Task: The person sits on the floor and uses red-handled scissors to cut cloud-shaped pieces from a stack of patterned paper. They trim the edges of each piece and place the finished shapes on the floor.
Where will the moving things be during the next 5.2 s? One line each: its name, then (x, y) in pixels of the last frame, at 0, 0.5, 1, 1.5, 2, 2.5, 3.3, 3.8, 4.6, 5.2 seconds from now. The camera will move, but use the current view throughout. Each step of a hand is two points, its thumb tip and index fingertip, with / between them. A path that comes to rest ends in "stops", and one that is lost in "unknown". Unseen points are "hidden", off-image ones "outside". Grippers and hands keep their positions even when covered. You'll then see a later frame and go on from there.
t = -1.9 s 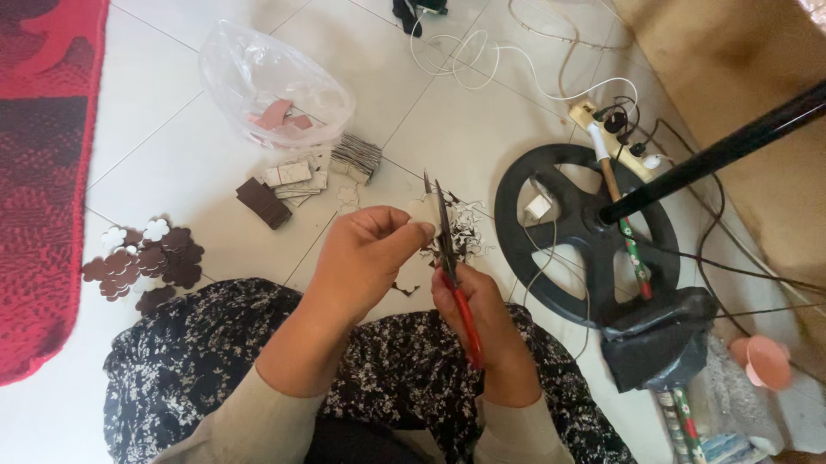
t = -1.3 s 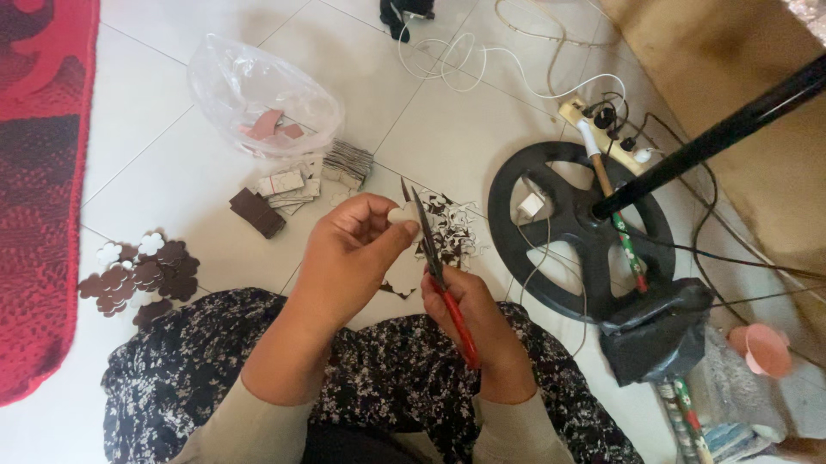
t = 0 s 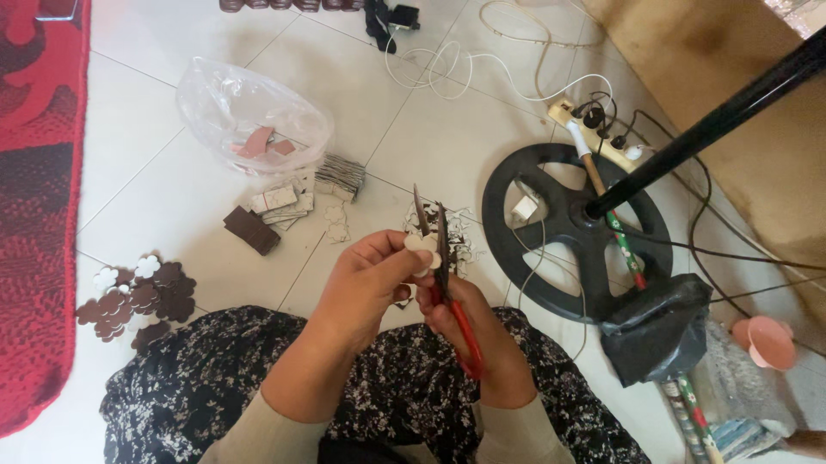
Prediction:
red-handled scissors: (441, 284) (453, 284) (453, 286) (460, 290) (456, 288) (453, 290) (444, 284) (439, 282) (433, 282) (439, 272)
white flower-shaped cutout: (422, 250) (436, 256) (439, 258) (456, 270) (444, 262) (443, 271) (433, 266) (417, 249) (406, 251) (408, 232)
left hand: (421, 255)/(418, 256) (437, 261)/(434, 258) (436, 257)/(437, 256) (452, 271)/(449, 269) (437, 264)/(436, 258) (436, 271)/(434, 271) (429, 262)/(429, 259) (416, 253)/(416, 251) (405, 251)/(404, 252) (420, 243)/(414, 248)
right hand: (440, 308)/(412, 286) (442, 301)/(424, 292) (436, 299)/(431, 293) (448, 314)/(426, 291) (439, 306)/(427, 263) (440, 315)/(425, 298) (435, 315)/(425, 300) (423, 302)/(426, 300) (418, 305)/(429, 310) (420, 289)/(425, 290)

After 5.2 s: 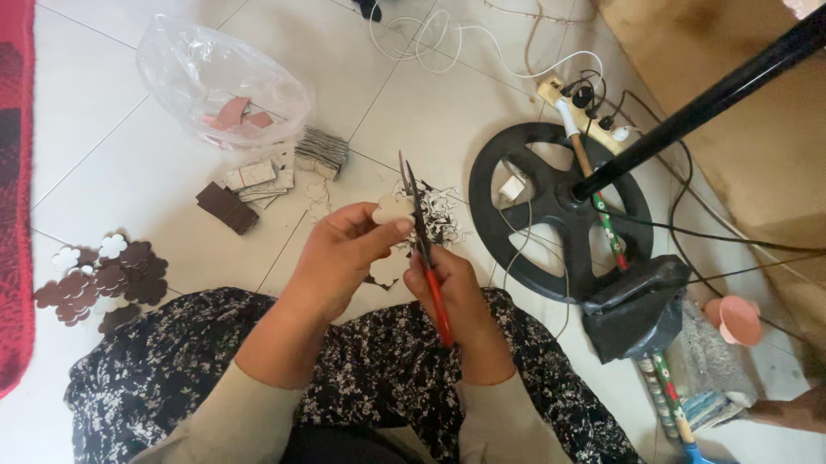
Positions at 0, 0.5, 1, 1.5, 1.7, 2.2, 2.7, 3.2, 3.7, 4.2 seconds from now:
red-handled scissors: (425, 253) (426, 252) (427, 249) (426, 248) (426, 248) (429, 245) (432, 242) (454, 240) (448, 237) (438, 240)
white flower-shaped cutout: (394, 211) (396, 202) (399, 202) (395, 195) (394, 193) (401, 183) (409, 177) (393, 174) (333, 215) (125, 295)
left hand: (406, 223)/(400, 228) (401, 213)/(402, 214) (402, 210)/(404, 215) (398, 203)/(393, 212) (396, 202)/(391, 211) (401, 192)/(394, 198) (407, 184)/(400, 189) (389, 183)/(397, 167) (333, 203)/(334, 190) (163, 249)/(92, 248)
right hand: (405, 270)/(411, 271) (406, 265)/(403, 268) (410, 263)/(403, 266) (410, 263)/(408, 269) (409, 265)/(408, 270) (415, 261)/(411, 272) (418, 255)/(418, 273) (471, 228)/(437, 258) (439, 211)/(434, 245) (411, 217)/(422, 255)

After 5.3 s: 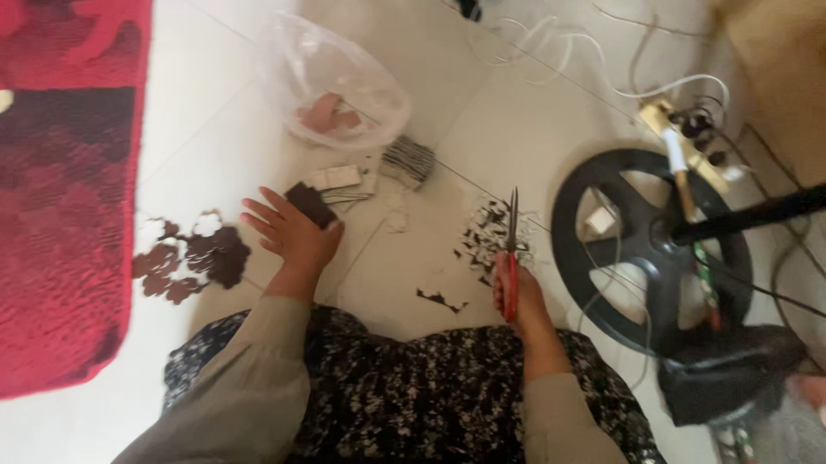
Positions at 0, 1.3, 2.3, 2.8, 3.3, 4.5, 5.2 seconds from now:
red-handled scissors: (511, 258) (564, 261) (529, 258) (526, 257) (534, 257) (487, 257) (492, 265)
white card with flower outlines: (396, 219) (396, 219) (396, 219) (396, 219) (396, 219) (420, 192) (457, 229)
left hand: (352, 212)/(250, 174) (437, 219)/(405, 174) (410, 207)/(386, 199) (511, 266)/(490, 254) unknown
right hand: (502, 248)/(497, 275) (569, 254)/(541, 274) (524, 239)/(509, 267) (519, 240)/(503, 265) (526, 238)/(514, 266) (473, 261)/(467, 275) (473, 270)/(464, 282)

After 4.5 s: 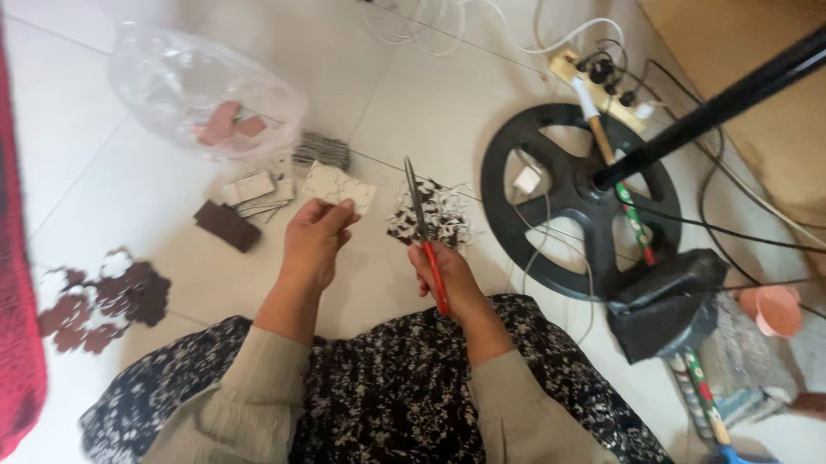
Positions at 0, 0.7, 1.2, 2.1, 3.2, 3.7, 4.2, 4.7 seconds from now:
red-handled scissors: (426, 240) (429, 247) (449, 242) (422, 255) stops
white card with flower outlines: (339, 188) (380, 219) (400, 243) (392, 225) (387, 232) stops
left hand: (353, 197)/(348, 206) (392, 234)/(390, 229) (407, 253)/(405, 244) (395, 235)/(393, 226) (394, 228)/(395, 234) stops
right hand: (412, 247)/(411, 262) (410, 257)/(406, 270) (425, 256)/(432, 263) (401, 263)/(400, 268) (409, 265)/(400, 282) stops

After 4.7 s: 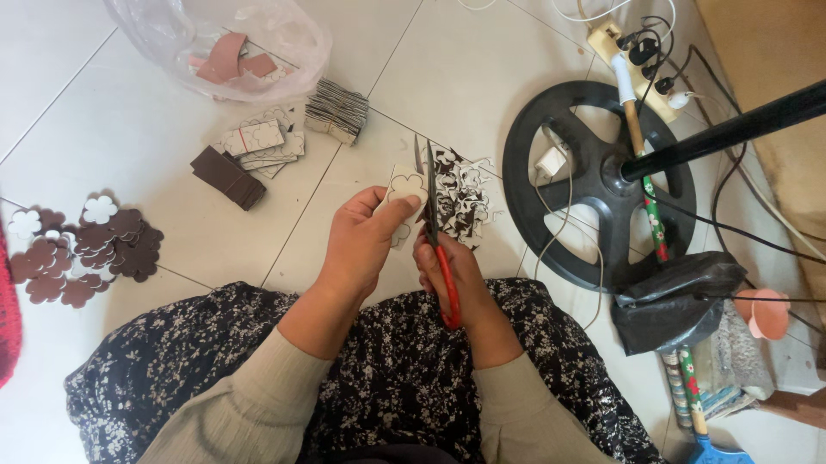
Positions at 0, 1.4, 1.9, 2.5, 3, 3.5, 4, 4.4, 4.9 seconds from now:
red-handled scissors: (434, 235) (429, 240) (429, 245) (427, 252) (428, 254) (432, 250) (430, 252) (430, 252) (439, 255)
white card with flower outlines: (405, 204) (394, 203) (387, 211) (382, 218) (381, 220) (389, 223) (388, 226) (388, 226) (401, 232)
left hand: (409, 199)/(410, 200) (400, 203)/(394, 208) (393, 212)/(391, 214) (388, 218)/(387, 222) (387, 223)/(386, 223) (399, 221)/(399, 228) (399, 226)/(401, 228) (399, 224)/(402, 225) (412, 223)/(414, 228)
right hand: (420, 243)/(413, 253) (418, 253)/(415, 262) (416, 266)/(426, 276) (414, 277)/(427, 285) (414, 283)/(429, 289) (424, 279)/(430, 281) (423, 281)/(427, 283) (422, 279)/(430, 285) (444, 278)/(422, 277)

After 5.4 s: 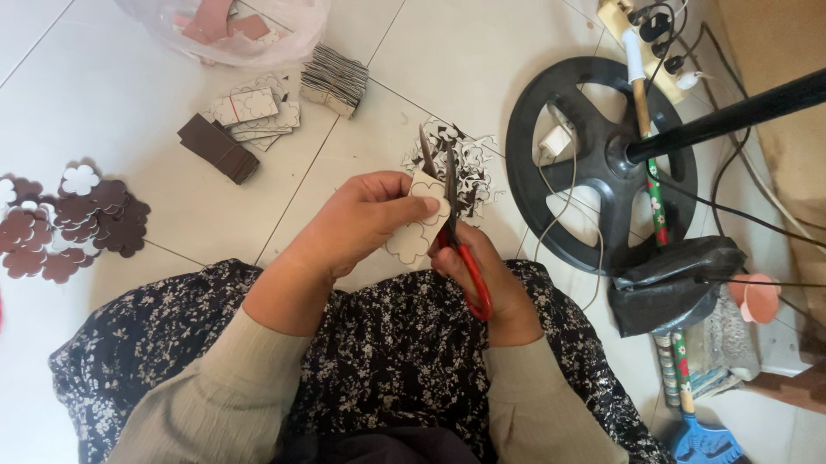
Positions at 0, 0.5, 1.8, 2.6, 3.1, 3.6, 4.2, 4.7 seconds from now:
red-handled scissors: (452, 232) (455, 233) (462, 225) (457, 227) (455, 227) (447, 227) (456, 218) (452, 213)
white card with flower outlines: (419, 218) (423, 223) (434, 221) (422, 222) (415, 221) (402, 223) (424, 194) (415, 182)
left hand: (429, 202)/(435, 208) (434, 205)/(446, 205) (443, 206)/(442, 213) (432, 206)/(432, 214) (425, 207)/(427, 212) (413, 208)/(416, 206) (413, 208)/(429, 198) (438, 195)/(440, 183)
right hand: (446, 252)/(426, 249) (432, 261)/(418, 230) (434, 249)/(424, 222) (438, 258)/(431, 246) (438, 258)/(437, 253) (433, 262)/(435, 257) (435, 241)/(438, 241) (429, 228)/(426, 228)

